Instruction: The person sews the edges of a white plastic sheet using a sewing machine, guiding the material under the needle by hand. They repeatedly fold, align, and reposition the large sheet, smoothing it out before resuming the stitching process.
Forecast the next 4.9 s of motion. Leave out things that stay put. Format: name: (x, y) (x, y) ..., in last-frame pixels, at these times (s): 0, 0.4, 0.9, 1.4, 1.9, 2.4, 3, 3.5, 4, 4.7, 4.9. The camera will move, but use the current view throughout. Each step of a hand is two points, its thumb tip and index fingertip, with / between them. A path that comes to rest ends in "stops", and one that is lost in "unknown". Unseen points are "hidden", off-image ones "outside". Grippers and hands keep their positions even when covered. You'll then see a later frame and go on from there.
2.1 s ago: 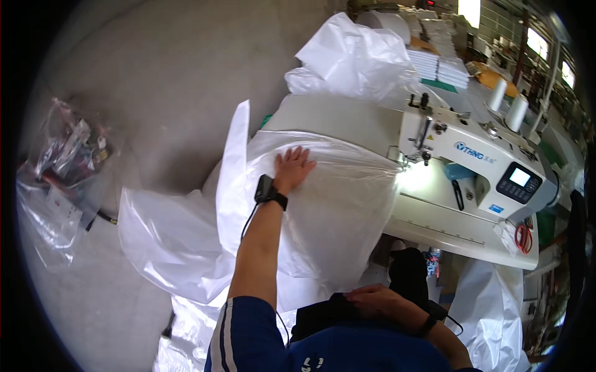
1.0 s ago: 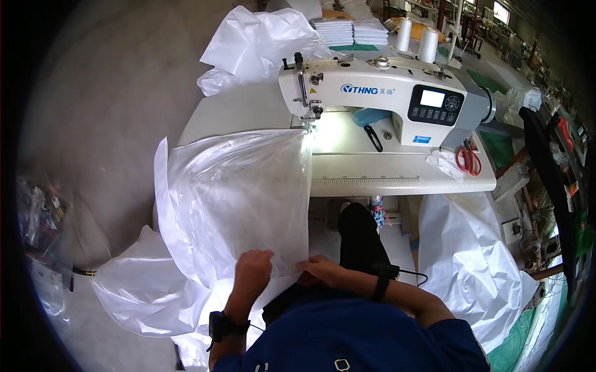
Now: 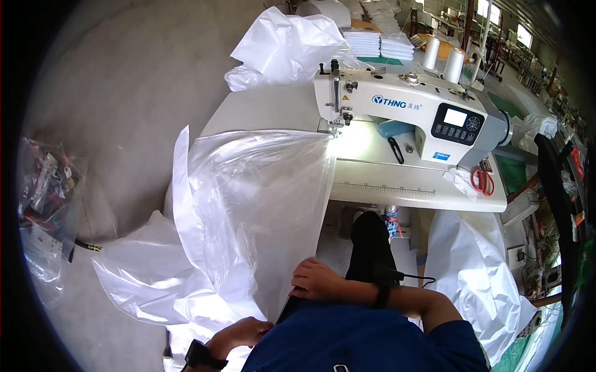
white plastic sheet with clear liner: (228, 228) (228, 225) (236, 219) (236, 219) (237, 219) (235, 221) (235, 212) (238, 200) (242, 196) (246, 204) (248, 204)
left hand: (270, 334)/(272, 330) (291, 301)/(291, 294) (299, 253)/(301, 252) (318, 241)/(305, 239) (322, 269)/(323, 267) (318, 274)/(315, 268) (317, 256)/(317, 255) (317, 235)/(315, 228) (298, 264)/(297, 265) (303, 227)/(298, 220) (292, 234)/(290, 232)
right hand: (295, 292)/(295, 284) (302, 249)/(307, 244) (322, 259)/(314, 252) (323, 254)/(316, 248) (324, 242)/(321, 240) (328, 238)/(324, 227) (325, 216)/(337, 193) (331, 179)/(336, 164) (331, 160)/(337, 152) (318, 278)/(312, 271) (318, 275)/(309, 271)

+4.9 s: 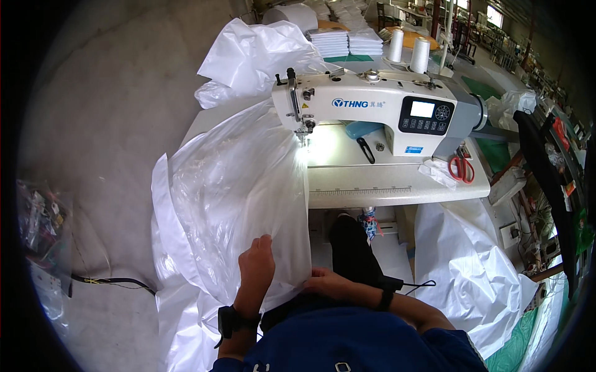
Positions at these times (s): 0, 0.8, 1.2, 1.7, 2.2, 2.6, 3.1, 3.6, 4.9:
white plastic sheet with clear liner: (223, 223) (222, 225) (215, 217) (216, 210) (217, 208) (216, 211) (220, 210) (216, 211) (215, 195)
left hand: (271, 248)/(268, 246) (306, 284)/(305, 280) (299, 164)/(301, 154) (302, 161)/(300, 158) (301, 184)/(304, 176) (295, 171)/(301, 166) (300, 279)/(293, 270) (269, 275)/(266, 279) (230, 171)/(221, 162)
right hand: (302, 285)/(293, 281) (305, 250)/(304, 239) (303, 248)/(297, 242) (306, 249)/(302, 240) (308, 251)/(305, 235) (311, 254)/(312, 230) (306, 241)/(305, 216) (301, 206)/(310, 184) (259, 254)/(267, 257)

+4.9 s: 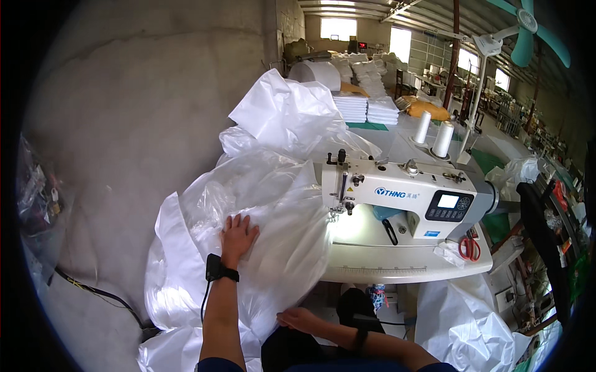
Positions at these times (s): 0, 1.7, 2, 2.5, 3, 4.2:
white plastic sheet with clear liner: (237, 251) (251, 272) (249, 266) (260, 270) (259, 270) (245, 257)
left hand: (255, 230)/(246, 218) (315, 345)/(317, 335) (305, 290)/(301, 286) (320, 300)/(316, 300) (330, 305)/(330, 299) (324, 250)/(321, 239)
right hand: (276, 316)/(282, 319) (311, 315)/(306, 316) (330, 299)/(334, 288) (335, 293)/(334, 290) (327, 300)/(327, 298) (389, 239)/(392, 232)

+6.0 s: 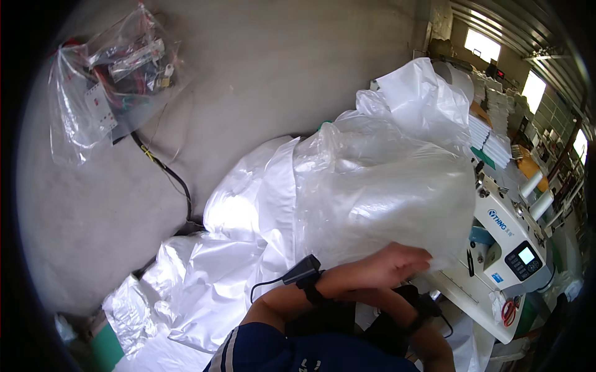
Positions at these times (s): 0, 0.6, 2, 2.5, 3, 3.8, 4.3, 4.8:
white plastic sheet with clear liner: (312, 214) (257, 210) (311, 185) (326, 197) (290, 216) (252, 196) (287, 211) (354, 175)
left hand: (423, 270)/(429, 264) (249, 293)/(243, 293) (261, 240)/(265, 230) (325, 279)/(321, 274) (149, 303)/(151, 306) (347, 290)/(350, 289) (292, 153)/(263, 151) (420, 163)/(414, 157)
right hand: (351, 283)/(342, 272) (318, 121)/(314, 114) unknown

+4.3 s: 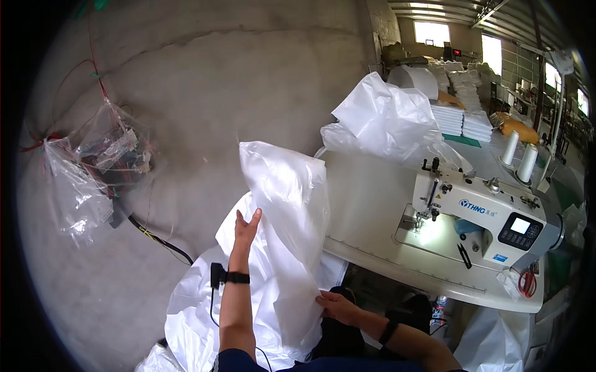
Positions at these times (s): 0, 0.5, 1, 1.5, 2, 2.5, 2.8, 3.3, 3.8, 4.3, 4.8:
white plastic sheet with clear liner: (270, 260) (313, 216) (309, 238) (307, 245) (317, 246) (304, 246) (302, 244) (314, 254) (347, 214) (355, 221) (330, 233)
white woven plastic sheet: (494, 342) (494, 342) (494, 342) (494, 342) (494, 342) (494, 342) (494, 342) (494, 342) (494, 342) outside outside
left hand: (261, 210)/(239, 214) (374, 184)/(369, 180) (336, 232)/(342, 218) (290, 214)/(296, 211) (377, 257)/(370, 250) (398, 236)/(394, 214) (396, 237)/(395, 214) (392, 239)/(394, 215) (380, 217)/(385, 208) (381, 217)/(383, 207) (389, 232)/(388, 220)
right hand: (318, 298)/(310, 295) (329, 300)/(330, 284) (361, 281)/(362, 281) (335, 331)/(327, 331) (355, 281)/(360, 280) (348, 297)/(342, 295) (364, 262)/(363, 253) (350, 332)/(362, 331) (438, 328)/(442, 325) outside outside

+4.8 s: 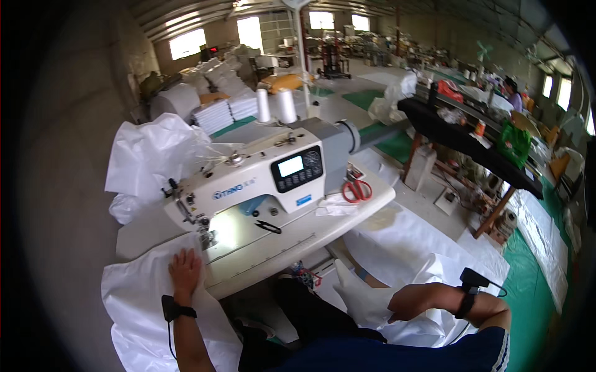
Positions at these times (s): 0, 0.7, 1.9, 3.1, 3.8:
white plastic sheet with clear liner: (163, 302) outside outside hidden hidden
white woven plastic sheet: (414, 298) (59, 188) (128, 339) (150, 359) (134, 336)
left hand: (198, 262)/(191, 252) (114, 338)/(113, 331) unknown
right hand: (391, 323)/(397, 312) (99, 207)/(105, 216) (102, 232)/(100, 230) (97, 309)/(102, 308) (175, 300)/(165, 277)

